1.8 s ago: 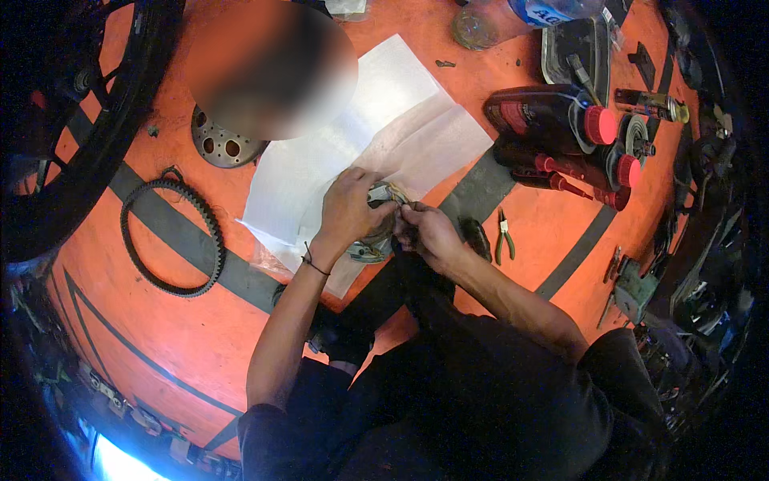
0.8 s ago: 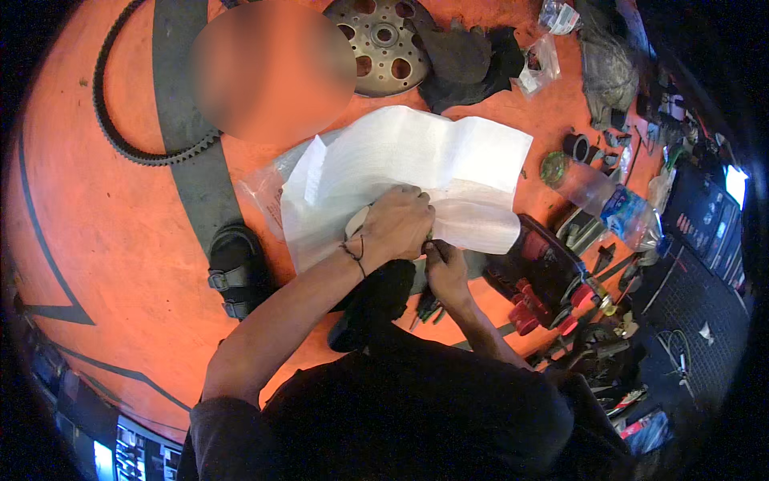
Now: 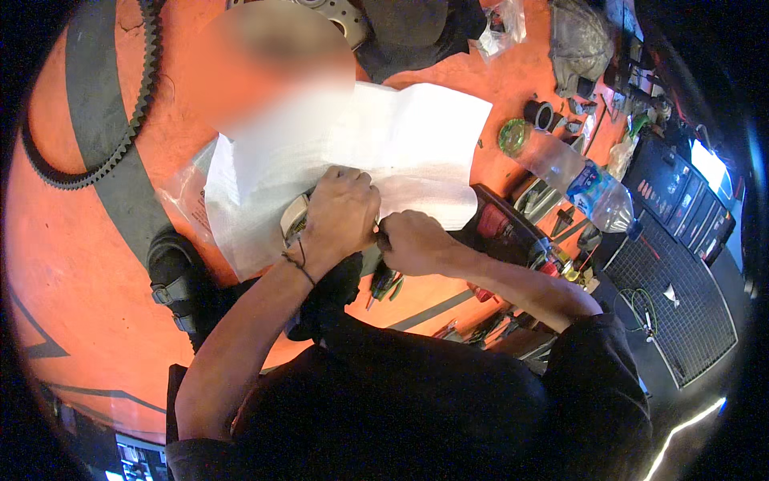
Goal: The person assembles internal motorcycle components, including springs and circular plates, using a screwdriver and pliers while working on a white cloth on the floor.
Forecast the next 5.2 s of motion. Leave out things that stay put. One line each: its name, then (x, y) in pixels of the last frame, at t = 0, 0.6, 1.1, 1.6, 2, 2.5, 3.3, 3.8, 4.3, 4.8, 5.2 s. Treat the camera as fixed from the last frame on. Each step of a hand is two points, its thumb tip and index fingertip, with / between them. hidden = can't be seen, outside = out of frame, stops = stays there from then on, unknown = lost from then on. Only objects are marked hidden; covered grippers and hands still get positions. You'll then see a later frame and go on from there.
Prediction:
round metal clutch shoe assembly: (310, 219) (308, 222) (303, 222) (313, 225) (306, 220) (336, 218) (325, 207) (321, 216) (319, 213) (316, 215) (319, 220)
thin metal hook tool: (380, 236) (381, 234) (381, 232) (397, 216) (423, 169) (398, 224) (380, 227) (362, 216) (359, 214) (359, 212) (362, 221)
left hand: (369, 232)/(366, 204) (377, 220)/(365, 205) (362, 220)/(358, 201) (372, 206)/(368, 200) (370, 209)/(364, 197) (361, 211)/(366, 180) (347, 209)/(350, 169) (350, 213)/(350, 178) (350, 209)/(349, 176) (350, 207)/(350, 181) (351, 210)/(354, 181)
right hand: (385, 244)/(394, 242) (391, 241)/(399, 237) (388, 243)/(399, 244) (403, 206)/(405, 209) (427, 175)/(429, 177) (399, 228)/(394, 220) (380, 232)/(373, 224) (364, 223)/(357, 219) (354, 218)/(345, 218) (353, 224)/(351, 224) (360, 223)/(350, 232)

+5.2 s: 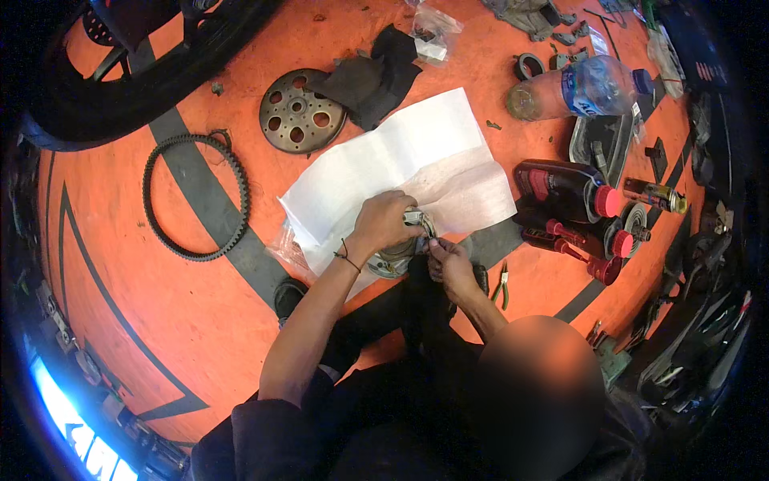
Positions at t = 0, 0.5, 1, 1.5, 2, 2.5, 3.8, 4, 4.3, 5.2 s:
round metal clutch shoe assembly: (396, 245) (399, 246) (399, 245) (399, 246) (399, 245) (399, 248) (382, 250) stops
thin metal hook tool: (433, 236) (431, 236) (435, 241) (438, 242) (440, 232) (436, 232) (438, 229) (443, 232) (442, 231) (438, 215)
right hand: (431, 238)/(426, 248) (429, 241)/(420, 242) (429, 240)/(421, 248) (434, 246)/(430, 249) (436, 237)/(433, 239) (434, 233)/(437, 239) (442, 237)/(449, 231) (449, 249)/(454, 240) (449, 237)/(454, 234) (440, 217)/(451, 216)

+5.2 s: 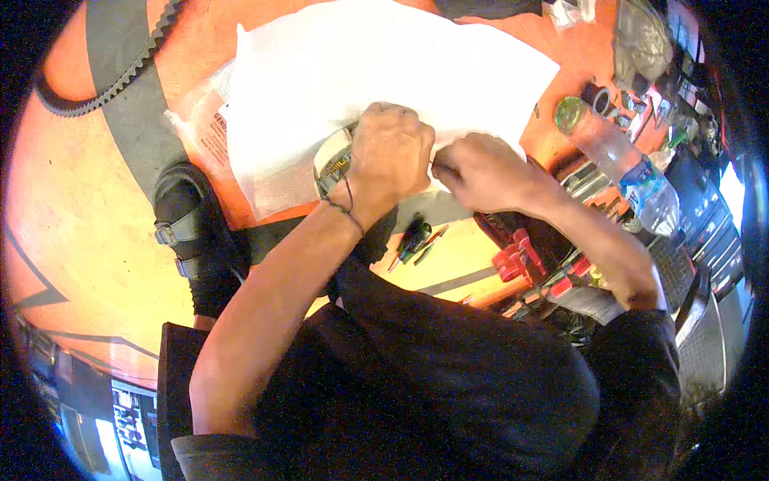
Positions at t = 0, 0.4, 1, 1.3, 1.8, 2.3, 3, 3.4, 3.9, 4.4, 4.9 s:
round metal clutch shoe assembly: (341, 162) (340, 160) (338, 146) (349, 154) (355, 166) (350, 176) (363, 149) (337, 133) (352, 126) (347, 128) (428, 222)
thin metal hook tool: (437, 165) (439, 162) (440, 151) (448, 176) (445, 184) (497, 174) (462, 197) hidden hidden hidden hidden
left hand: (418, 157)/(410, 145) (421, 160)/(411, 145) (423, 151)/(412, 139) (427, 159)/(417, 145) (420, 167)/(415, 156) (412, 189)/(408, 180) (386, 147)/(400, 110) (348, 119)/(364, 93) (360, 98)/(393, 92) (330, 90)/(342, 53) (538, 139)/(537, 112)
right hand: (441, 171)/(449, 174) (441, 173)/(442, 180) (440, 170)/(442, 171) (439, 168)/(438, 168) (445, 185)/(443, 189) (501, 189)/(500, 187) (458, 206)/(471, 199) (419, 240)/(430, 234) (433, 271)/(430, 271) (428, 274)/(422, 275) (432, 282)/(424, 284)

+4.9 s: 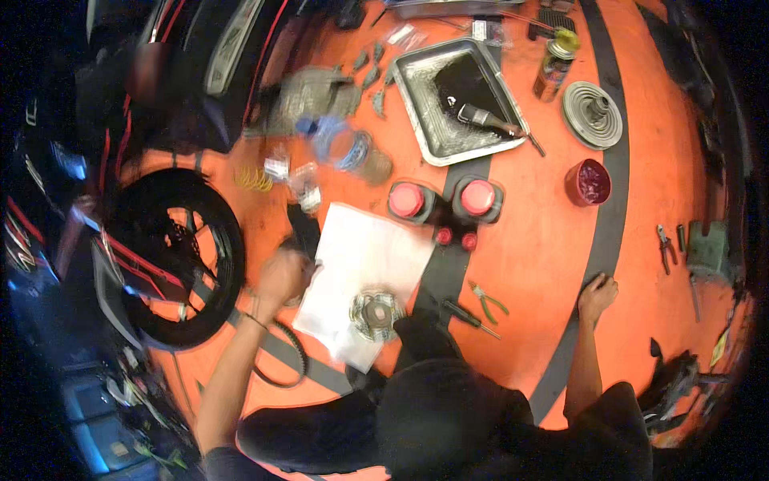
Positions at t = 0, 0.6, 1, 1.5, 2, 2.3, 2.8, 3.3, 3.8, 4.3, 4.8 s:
round metal clutch shoe assembly: (376, 314) (391, 306) (391, 304) (395, 302) stops
screwdriver with black and green handle: (464, 315) (464, 315) (459, 304) (429, 295) (367, 299) (353, 292) (349, 302) (337, 307) (355, 303) (380, 285) (330, 318)
left hand: (314, 267)/(303, 271) (370, 317)/(354, 304) (369, 315)/(353, 303) (368, 308)/(356, 297) (362, 301)/(360, 295) (362, 298)/(367, 302) (364, 293)/(372, 303) (365, 293)/(371, 308) (364, 294)/(370, 309) (360, 319)/(364, 304) (369, 320)/(362, 302)
right hand: (601, 275)/(603, 283) (494, 300)/(504, 289) (466, 310)/(476, 296) (448, 292)/(452, 272) (379, 297)/(382, 279) (366, 286)/(368, 269) (365, 294)/(358, 281) (355, 300)/(353, 286) (371, 295)/(365, 282) (396, 277)/(398, 262) (349, 319)/(349, 299)

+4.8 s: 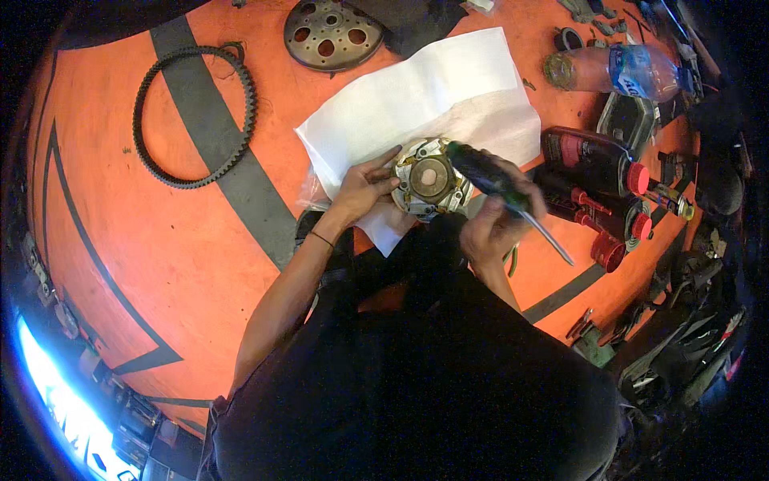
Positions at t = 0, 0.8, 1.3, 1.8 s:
screwdriver with black and green handle: (495, 184) (495, 166) (511, 162) (536, 208)
right hand: (482, 195)/(505, 174) (481, 172)/(500, 152) (492, 166)/(514, 147) (523, 209)/(531, 205)

